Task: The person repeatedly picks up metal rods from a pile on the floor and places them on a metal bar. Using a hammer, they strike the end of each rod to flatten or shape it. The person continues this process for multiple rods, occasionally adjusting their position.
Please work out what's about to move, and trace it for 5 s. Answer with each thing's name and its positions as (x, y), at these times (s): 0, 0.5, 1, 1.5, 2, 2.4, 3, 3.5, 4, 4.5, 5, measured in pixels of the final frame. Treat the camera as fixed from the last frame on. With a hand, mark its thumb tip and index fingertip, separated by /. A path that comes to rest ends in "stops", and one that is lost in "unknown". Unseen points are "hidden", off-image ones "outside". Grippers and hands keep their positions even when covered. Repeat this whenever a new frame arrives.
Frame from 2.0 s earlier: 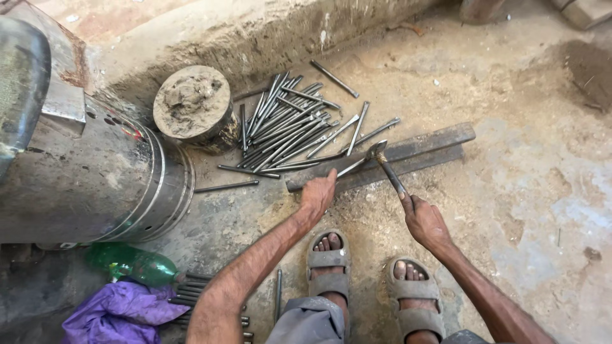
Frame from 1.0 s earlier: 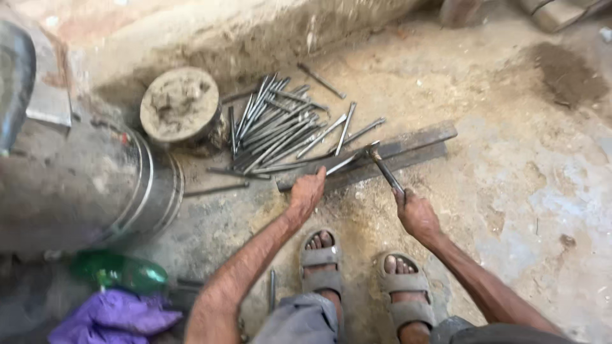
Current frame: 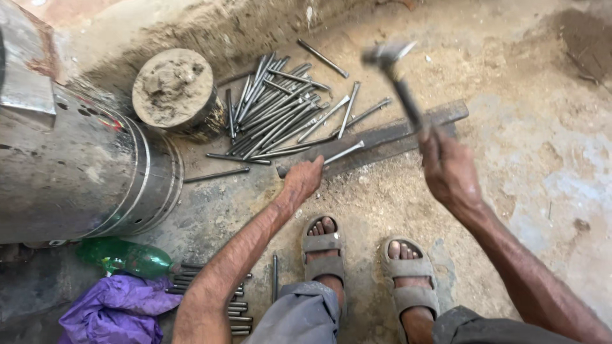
hammer: (404, 94) (394, 142) (392, 157) (388, 161) (387, 155) (381, 163) (390, 166) (382, 162) (394, 162) (382, 161) (397, 146)
steel rod: (341, 154) (341, 155) (328, 194) (319, 187) (334, 157) (335, 158) (336, 156) (333, 158) (334, 156) stops
left hand: (319, 170)/(317, 167) (321, 164)/(317, 162) (329, 200)/(324, 198) (320, 193)/(318, 195) (324, 172)/(315, 172) (313, 176)/(313, 175) (313, 173)/(314, 167) (311, 174)/(312, 166) (317, 173)/(315, 163) (315, 171)/(315, 168) (316, 170)/(317, 168)
right hand: (430, 139)/(425, 154) (408, 165)/(413, 174) (402, 176)/(408, 187) (398, 179)/(401, 188) (397, 176)/(400, 184) (394, 185)/(397, 197) (392, 177)/(395, 184) (396, 176)/(397, 188) (403, 184)/(405, 194) (396, 184)/(396, 197) (403, 173)/(397, 181)

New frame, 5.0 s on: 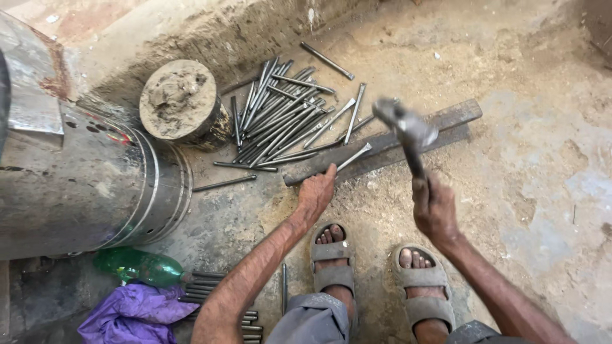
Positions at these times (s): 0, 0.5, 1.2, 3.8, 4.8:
hammer: (411, 153) (403, 167) (416, 163) (425, 154) (418, 164)
steel rod: (350, 160) (352, 161) (346, 175) (283, 148) (283, 148)
steel rod: hidden hidden hidden (243, 326) (285, 220)
left hand: (327, 177)/(328, 175) (329, 176)/(330, 172) (342, 196)/(335, 196) (237, 340)/(234, 329) (279, 206)/(302, 190)
right hand: (418, 181)/(412, 188) (410, 187)/(413, 196) (426, 185)/(430, 196) (436, 177)/(445, 190) (426, 184)/(430, 196)

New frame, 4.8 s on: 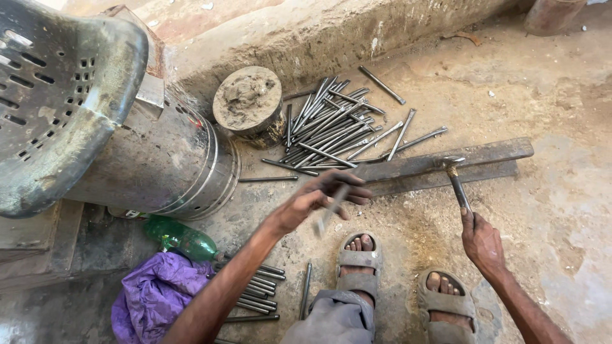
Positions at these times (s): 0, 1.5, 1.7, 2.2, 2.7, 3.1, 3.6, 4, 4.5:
hammer: (459, 191) (455, 189) (449, 187) (593, 152) outside (513, 107) (471, 173) (462, 179) (457, 150)
steel rod: (332, 209) (402, 177) stops
left hand: (330, 195)/(351, 186) (384, 189)/(377, 194) (383, 187)/(376, 191) (385, 188)/(378, 190) (383, 188)/(379, 189) (386, 187)/(379, 190) (388, 185)/(379, 183) (384, 181)/(377, 177) (373, 183)/(377, 174)
right hand: (465, 211)/(468, 225) (467, 214)/(466, 229) (460, 208)/(463, 226) (546, 203)/(510, 199) (579, 183)/(537, 184) (516, 172)/(504, 187) (483, 202)/(480, 217) (476, 205)/(480, 217) (477, 183)/(472, 201)

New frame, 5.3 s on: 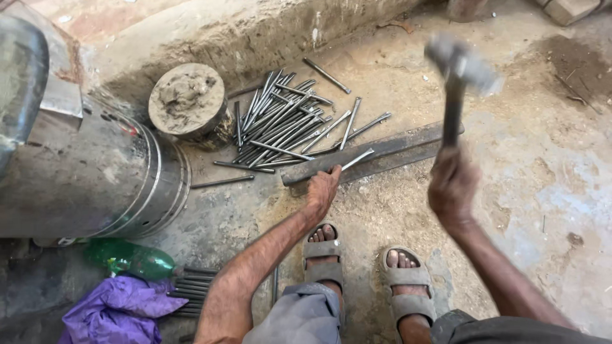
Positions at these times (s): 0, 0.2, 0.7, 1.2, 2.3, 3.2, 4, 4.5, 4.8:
hammer: (453, 105) (399, 158) (399, 150) (399, 157) (400, 170) stops
steel rod: (353, 162) (353, 161) (352, 162) (351, 162) (350, 199) (355, 170) (351, 171) (350, 184) (348, 203)
left hand: (329, 174)/(331, 167) (329, 167)/(337, 155) (328, 173)/(331, 167) (326, 171)/(332, 158) (344, 207)/(340, 197) (343, 186)/(339, 184) (340, 182)/(338, 177) (339, 193)/(337, 191) (341, 210)/(342, 207)
right hand: (448, 153)/(436, 159) (409, 181)/(416, 190) (417, 173)/(419, 182) (410, 173)/(417, 186) (410, 191)/(414, 203) (415, 190)/(417, 206) (408, 178)/(415, 196) (412, 182)/(418, 192) (409, 186)/(412, 200)

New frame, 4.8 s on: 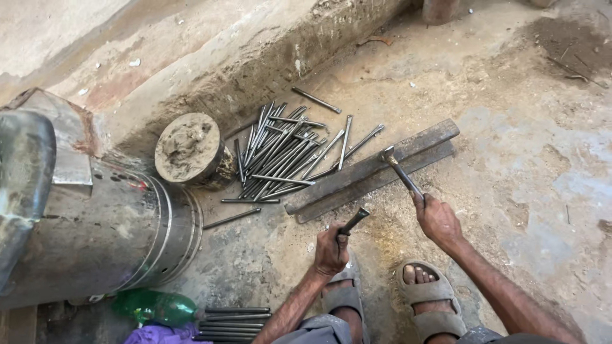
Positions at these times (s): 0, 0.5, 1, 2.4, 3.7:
steel rod: (352, 223) (352, 203) (355, 184) stops
left hand: (346, 232)/(347, 228) (342, 218)/(345, 221) (344, 201)/(339, 201) (336, 204)/(333, 202) (338, 202)/(338, 198)

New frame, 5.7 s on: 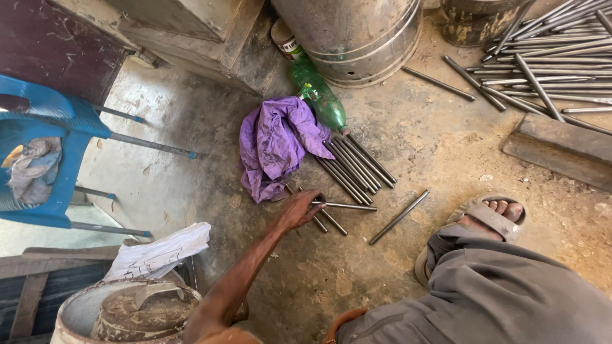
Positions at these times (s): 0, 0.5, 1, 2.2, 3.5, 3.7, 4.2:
steel rod: (343, 205) (378, 163) (443, 191) (400, 174) outside outside outside
left hand: (323, 205)/(323, 194) (380, 141)/(393, 154) (448, 170)/(442, 177) (399, 184)/(388, 174) (596, 169)/(571, 166) (597, 171)/(574, 169) outside/(598, 164)

